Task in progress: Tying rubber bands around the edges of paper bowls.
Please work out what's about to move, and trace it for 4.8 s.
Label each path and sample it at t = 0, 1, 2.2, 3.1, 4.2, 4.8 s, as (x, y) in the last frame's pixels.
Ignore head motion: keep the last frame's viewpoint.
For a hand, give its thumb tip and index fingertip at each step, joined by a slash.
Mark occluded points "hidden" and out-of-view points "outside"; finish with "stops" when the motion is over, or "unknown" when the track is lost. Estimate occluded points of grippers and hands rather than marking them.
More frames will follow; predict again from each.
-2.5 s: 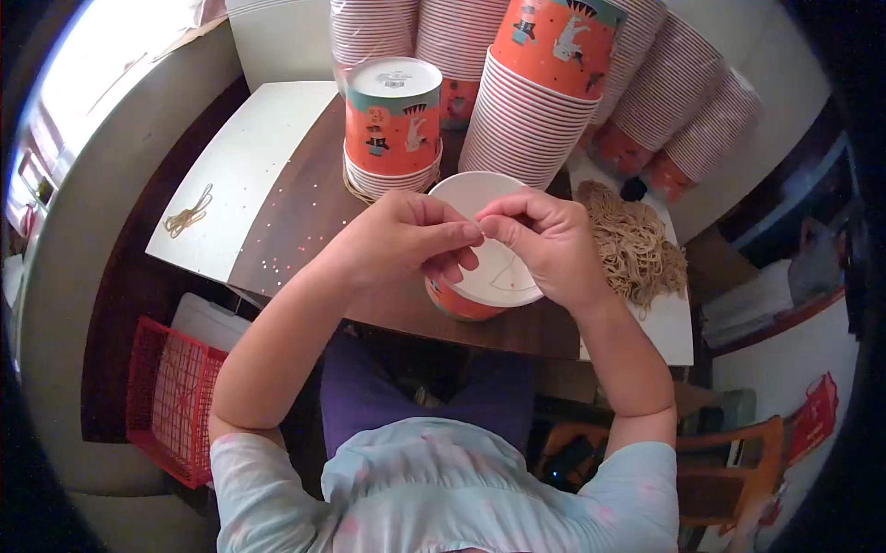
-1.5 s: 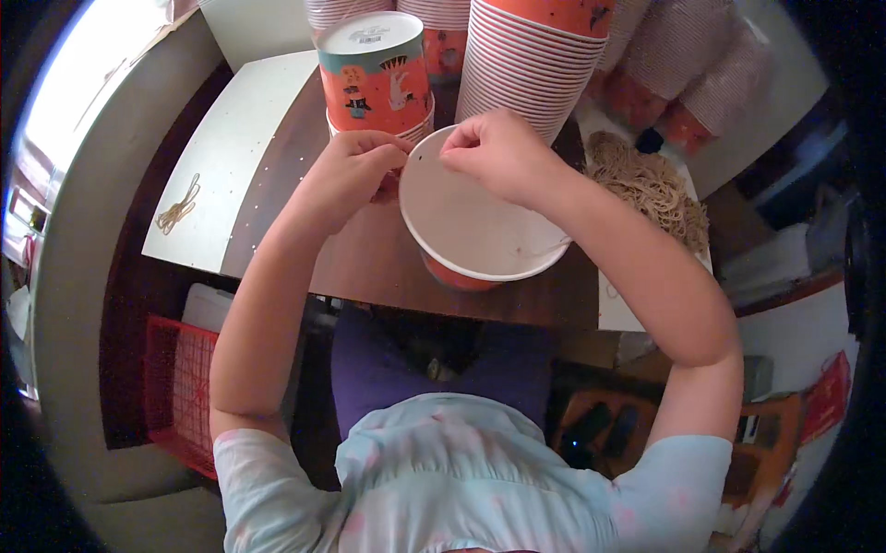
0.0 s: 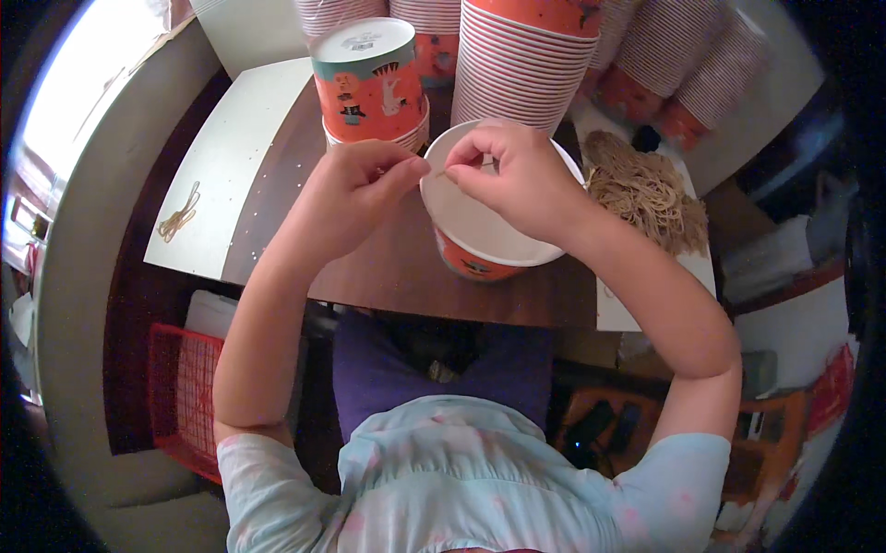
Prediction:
orange printed paper bowl: (496, 214) (496, 214) (496, 213) (477, 202) (483, 209) (473, 224)
tan twine string: (443, 171) (447, 183) (425, 186) (458, 249) (422, 255) (429, 287)
left hand: (413, 162)/(412, 167) (427, 189)/(431, 173) (408, 198)/(414, 182) (399, 282)/(405, 280) (409, 260)/(414, 256) (402, 287)/(410, 281)
right hand: (457, 176)/(460, 174) (447, 181)/(449, 182) (432, 187)/(435, 192) (496, 293)/(493, 242) (439, 263)/(442, 252) (446, 307)/(448, 302)

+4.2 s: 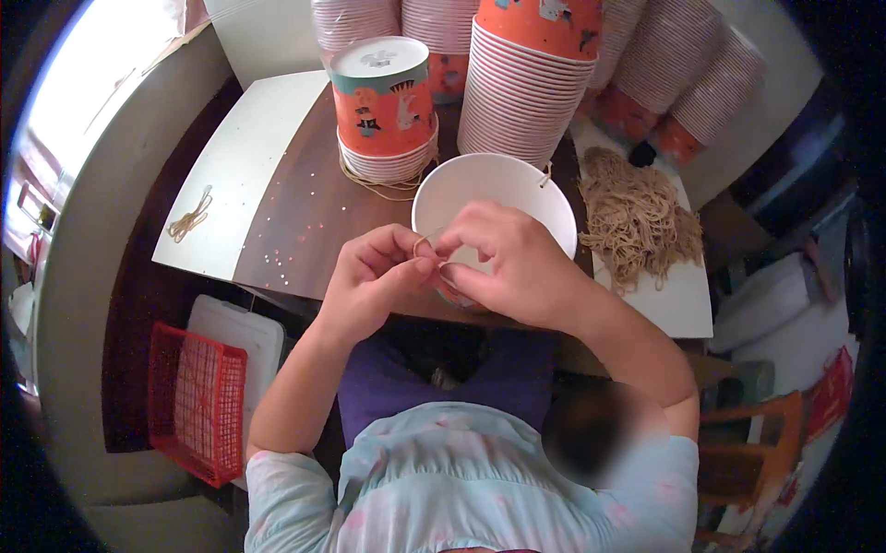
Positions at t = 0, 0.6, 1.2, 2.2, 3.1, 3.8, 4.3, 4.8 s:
orange printed paper bowl: (493, 218) (484, 231) (465, 220) (397, 209) (403, 210) (393, 213) stops
tan twine string: (438, 259) (444, 288) (449, 291) (420, 275) (415, 254) (403, 261) (399, 279) (395, 261)
left hand: (426, 263)/(430, 260) (417, 288)/(426, 281) (439, 301)/(439, 291) (419, 290)/(409, 286) (421, 302)/(413, 285) (409, 306)/(409, 298) (398, 307)/(394, 300) (391, 306)/(392, 302)
right hand: (453, 267)/(455, 257) (458, 306)/(461, 301) (474, 303)/(475, 297) (444, 281)/(428, 273) (438, 290)/(424, 277) (429, 280)/(413, 281) (418, 297)/(418, 280) (410, 298)/(413, 284)

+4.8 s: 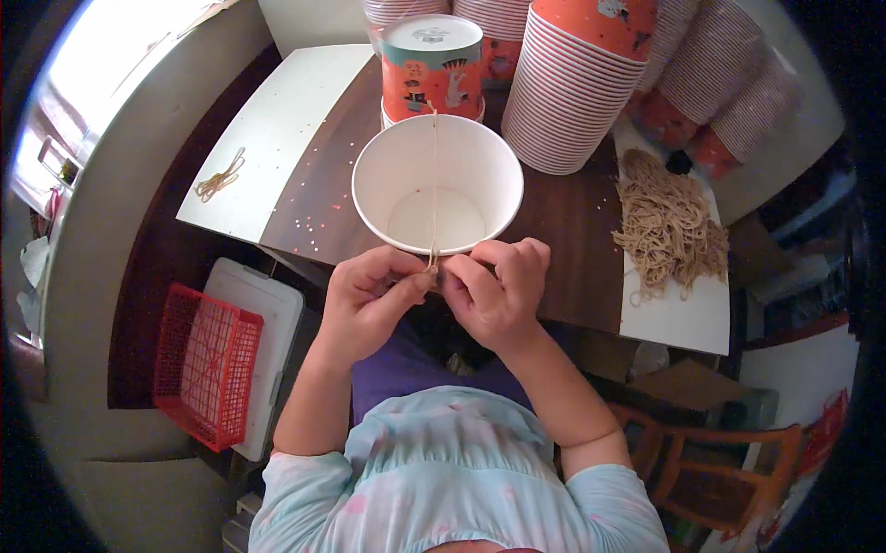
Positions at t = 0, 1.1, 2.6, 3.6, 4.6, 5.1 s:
orange printed paper bowl: (438, 187) (435, 184) (432, 191) (385, 168) (427, 75) (434, 68)
orange printed paper bowl: (592, 25) (592, 25) (592, 25) (592, 25) (592, 25) outside
tan twine string: (435, 235) (433, 231) (421, 203) (474, 256) (445, 176) hidden
left hand: (426, 280)/(427, 276) (423, 271)/(422, 269) (409, 242)/(397, 244) (281, 215)/(305, 170) (438, 109)/(373, 56) (610, 65)/outside
right hand: (444, 275)/(451, 260) (448, 268)/(450, 255) (446, 272)/(454, 261) (514, 196)/(498, 132) (487, 75)/(499, 61) outside

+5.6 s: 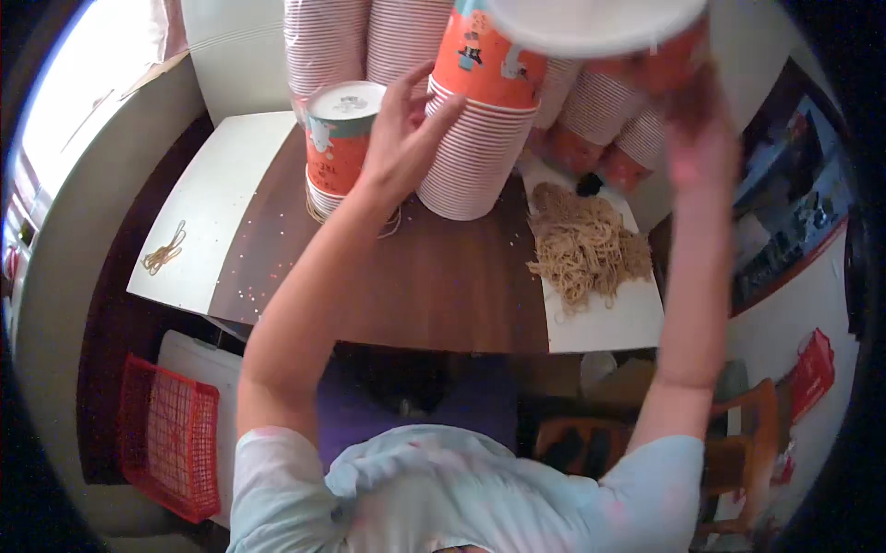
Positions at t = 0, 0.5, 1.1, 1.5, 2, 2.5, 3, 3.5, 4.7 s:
orange printed paper bowl: (616, 35) (432, 247) (437, 268) (445, 274) stops
tan twine string: hidden hidden hidden (614, 159) (528, 114) (502, 187) (452, 255) (454, 248) (495, 221)
left hand: (468, 101)/(430, 70) (359, 200)/(370, 203) (366, 251)/(364, 227) (387, 201)/(383, 182) (437, 150)/(478, 181) (470, 255)/(470, 254) (454, 264)/(450, 250) (437, 262)/(437, 246) (384, 234)/(369, 200)
right hand: (704, 72)/(688, 56) (486, 298)/(464, 289) (550, 223)/(555, 218) (605, 102)/(602, 105) (560, 86)/(553, 96) (528, 165)/(526, 171) (455, 274)/(431, 214) (463, 251)/(459, 247) (485, 212)/(487, 208)

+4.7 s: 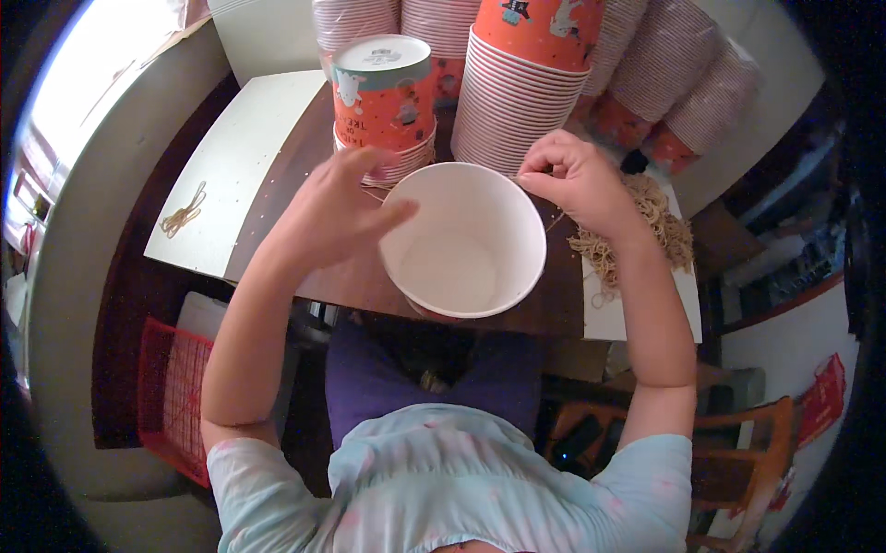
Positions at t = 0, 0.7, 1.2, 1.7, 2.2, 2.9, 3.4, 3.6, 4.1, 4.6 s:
orange printed paper bowl: (462, 241) (443, 254) (448, 251) (435, 276) (457, 244) (478, 262) (473, 263) (476, 263) (473, 246) (430, 204)
tan twine string: (533, 191) (537, 265) (523, 229) (499, 223) (520, 208) (423, 217) (415, 219) (415, 218) (441, 242) (439, 251)
left hand: (408, 200)/(392, 161) (371, 232)/(376, 212) (371, 239)/(397, 197) (384, 220)/(404, 196) (385, 233)/(388, 220) (397, 226)/(401, 229) (392, 212)/(404, 208) (399, 221)/(411, 212) (397, 247)/(393, 244) (392, 263)/(394, 266)
right hand: (523, 180)/(525, 176) (498, 211)/(498, 206) (529, 228)/(536, 227) (508, 226)/(510, 222) (524, 210)/(533, 207) (434, 218)/(435, 222) (429, 219)/(428, 224) (426, 219)/(426, 223) (447, 295)/(446, 224) (484, 260)/(486, 227)

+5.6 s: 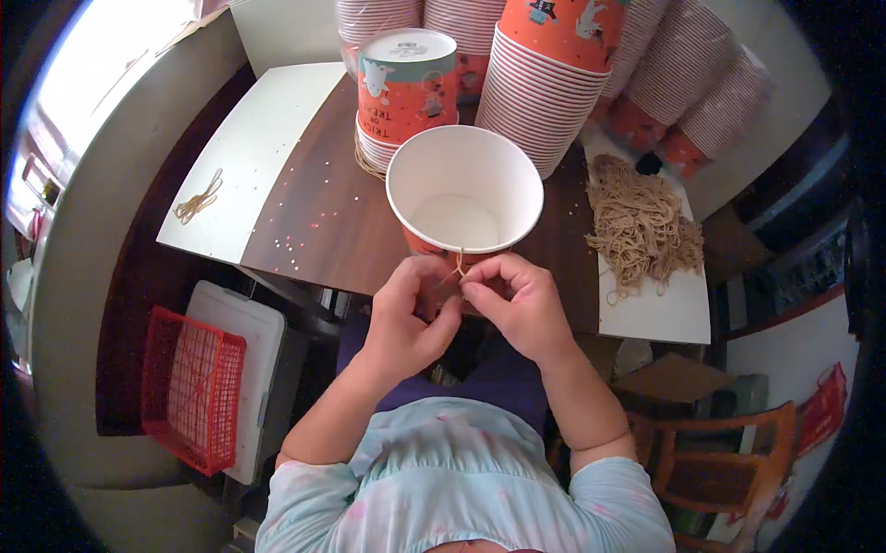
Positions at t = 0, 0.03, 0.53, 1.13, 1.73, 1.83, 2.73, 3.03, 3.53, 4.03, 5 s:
orange printed paper bowl: (464, 194) (465, 194) (485, 193) (473, 189) (426, 187) (425, 187) (425, 187) (426, 187) (430, 191) (431, 190) (513, 211)
left hand: (452, 297)/(452, 276) (451, 295)/(453, 271) (457, 288)/(473, 264) (460, 273)/(460, 273) (439, 270)/(439, 269) (438, 268)/(436, 269) (445, 277)/(440, 262) (442, 275)/(443, 267) (431, 277)/(426, 274) (443, 295)/(445, 290) (323, 323)/(327, 322)
right hand: (462, 289)/(466, 281) (462, 291)/(467, 283) (472, 292)/(481, 285) (475, 273)/(475, 257) (458, 260)/(444, 260) (454, 259)/(445, 257) (461, 259)/(449, 260) (461, 253)/(451, 254) (465, 247)/(465, 251) (475, 278)/(482, 248) (576, 237)/(582, 230)

